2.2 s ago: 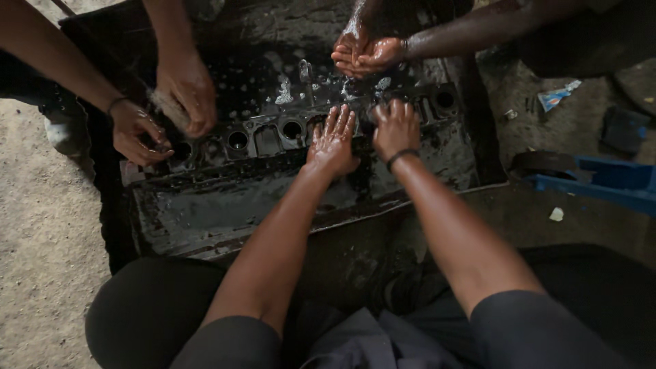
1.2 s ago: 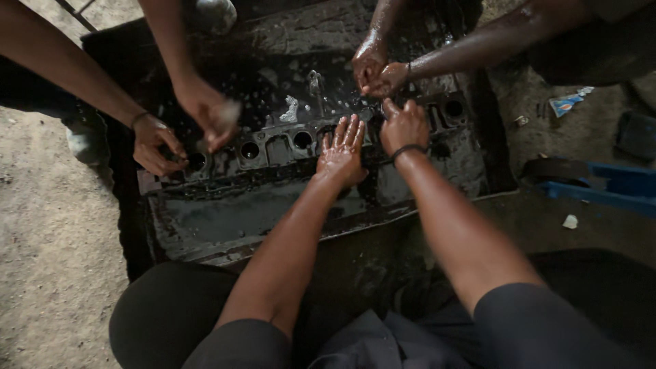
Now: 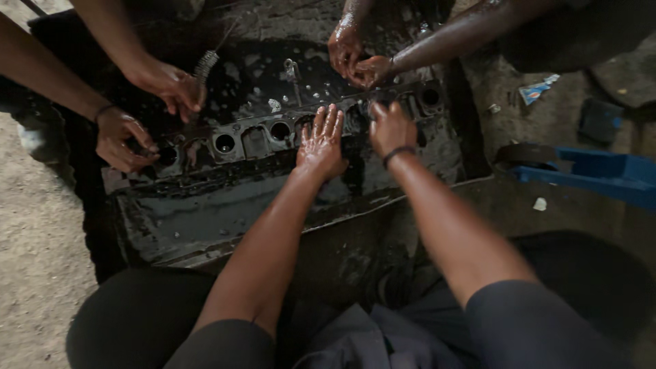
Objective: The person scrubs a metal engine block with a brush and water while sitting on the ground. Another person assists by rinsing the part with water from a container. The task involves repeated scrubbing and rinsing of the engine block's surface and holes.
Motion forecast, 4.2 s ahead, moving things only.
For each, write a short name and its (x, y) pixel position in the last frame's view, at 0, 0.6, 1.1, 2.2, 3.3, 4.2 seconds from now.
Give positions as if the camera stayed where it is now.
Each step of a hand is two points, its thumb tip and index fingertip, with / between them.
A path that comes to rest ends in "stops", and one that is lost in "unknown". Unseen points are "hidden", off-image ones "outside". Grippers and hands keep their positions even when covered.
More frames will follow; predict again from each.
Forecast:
small dark scouring pad: (380, 107) (386, 101) (392, 101) hidden (422, 139) (358, 186)
right hand: (374, 124)/(373, 109) (379, 107)/(385, 99) (395, 108)/(387, 106) (394, 107)/(388, 110) (414, 137)/(424, 137) (348, 199)/(344, 182)

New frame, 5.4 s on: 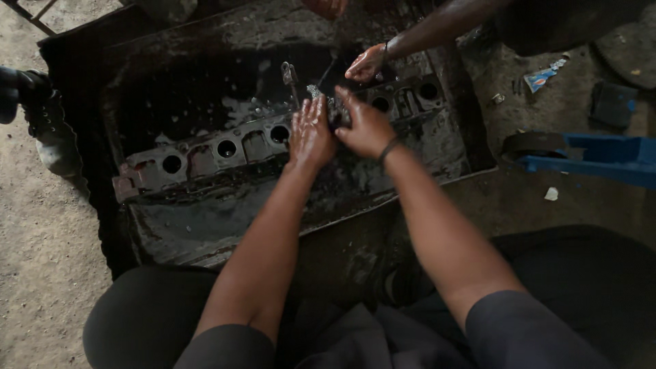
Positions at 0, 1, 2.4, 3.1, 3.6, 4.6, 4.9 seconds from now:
small dark scouring pad: (339, 111) (332, 121) (343, 133) (372, 163) (375, 160) (315, 120) (314, 120)
left hand: (337, 132)/(319, 97) (333, 137)/(314, 98) (326, 138)/(322, 100) (336, 152)/(329, 121) (334, 150)/(327, 118) (305, 120)/(292, 100) (301, 120)/(293, 102)
right hand: (336, 130)/(337, 88) (335, 135)/(332, 120) (345, 130)/(337, 125) (367, 182)/(369, 173) (366, 176)/(367, 173) (318, 133)/(320, 116) (313, 100)/(316, 99)

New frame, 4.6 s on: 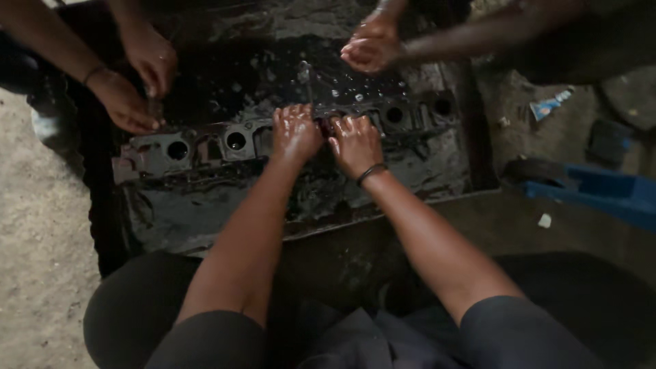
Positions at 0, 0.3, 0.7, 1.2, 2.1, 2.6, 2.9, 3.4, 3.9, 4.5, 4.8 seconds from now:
left hand: (318, 126)/(307, 105) (315, 126)/(307, 107) (319, 122)/(309, 105) (308, 113)/(310, 109) stops
right hand: (332, 141)/(335, 124) (329, 107)/(332, 107) (331, 139)/(330, 130) (324, 139)/(332, 121) (324, 142)/(328, 140) (327, 126)/(327, 111) (318, 142)/(321, 125) (326, 155)/(323, 137) (314, 163)/(314, 135) (318, 158)/(321, 142) (326, 144)/(323, 131)

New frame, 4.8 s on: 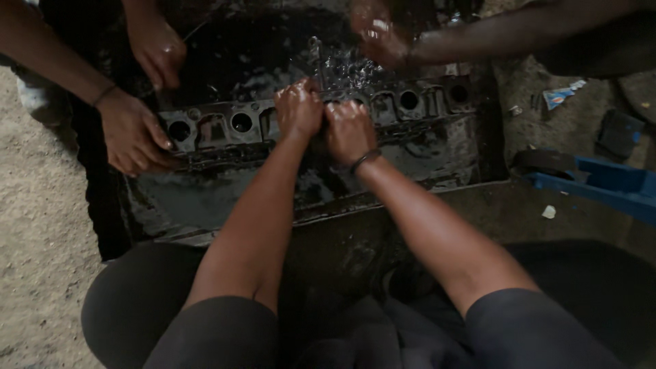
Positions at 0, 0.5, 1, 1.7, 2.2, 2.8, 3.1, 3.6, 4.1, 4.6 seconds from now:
small dark scouring pad: (334, 107) (334, 102) (342, 146) (354, 182) (348, 186) (373, 83) (364, 39) (363, 67) (335, 85) (335, 88)
left hand: (313, 90)/(309, 81) (315, 90)/(317, 86) (317, 89)/(319, 85) (315, 96)/(320, 94) (320, 94)/(322, 94) (357, 60)/(353, 67) (344, 39)/(367, 57) (359, 34)/(370, 54) (324, 79)/(308, 76) (316, 81)/(305, 73)
right hand: (331, 124)/(329, 110) (315, 134)/(317, 110) (339, 163)/(339, 154) (354, 188)/(357, 185) (343, 196)/(340, 188) (371, 61)/(374, 68) (357, 26)/(368, 18) (357, 83)/(362, 47) (334, 107)/(329, 89) (334, 110)/(334, 97)

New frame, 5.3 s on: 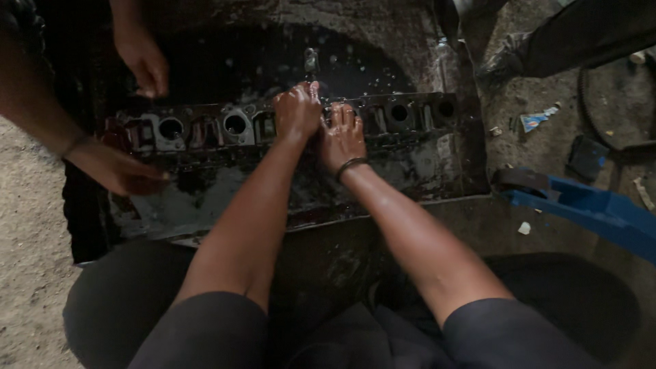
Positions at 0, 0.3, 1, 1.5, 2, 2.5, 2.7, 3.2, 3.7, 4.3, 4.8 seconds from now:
small dark scouring pad: (330, 114) (331, 113) (379, 115) (375, 115) (384, 115) (371, 116) (376, 124) (389, 112) (377, 126) (393, 115) (378, 115)
right hand: (321, 136)/(321, 112) (323, 132)/(327, 114) (376, 124)/(390, 103) (366, 132)/(371, 121) (382, 122)/(384, 113) (367, 125)/(370, 115) (369, 138)/(374, 129) (388, 112)/(394, 108) (371, 130)/(377, 131) (387, 124)/(396, 111) (373, 128)/(373, 114)

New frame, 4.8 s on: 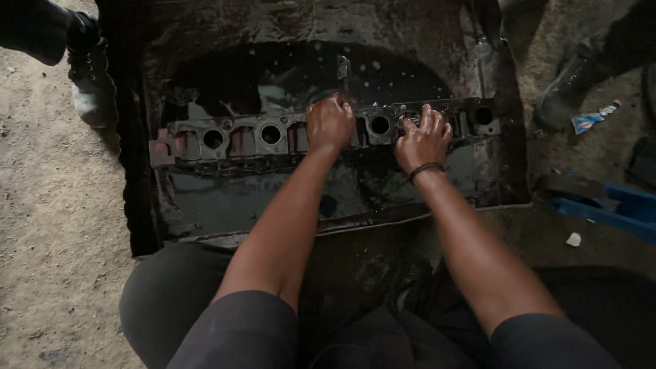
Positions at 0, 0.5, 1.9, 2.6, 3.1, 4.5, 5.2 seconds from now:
small dark scouring pad: (411, 121) (413, 132) (414, 125) (418, 130) (414, 127) (417, 136) (404, 175)
right hand: (405, 135)/(406, 120) (409, 142)/(410, 135) (407, 137)/(408, 123) (411, 141)/(409, 133) (408, 132)/(408, 121) (408, 143)/(410, 136) (403, 184)/(406, 168)

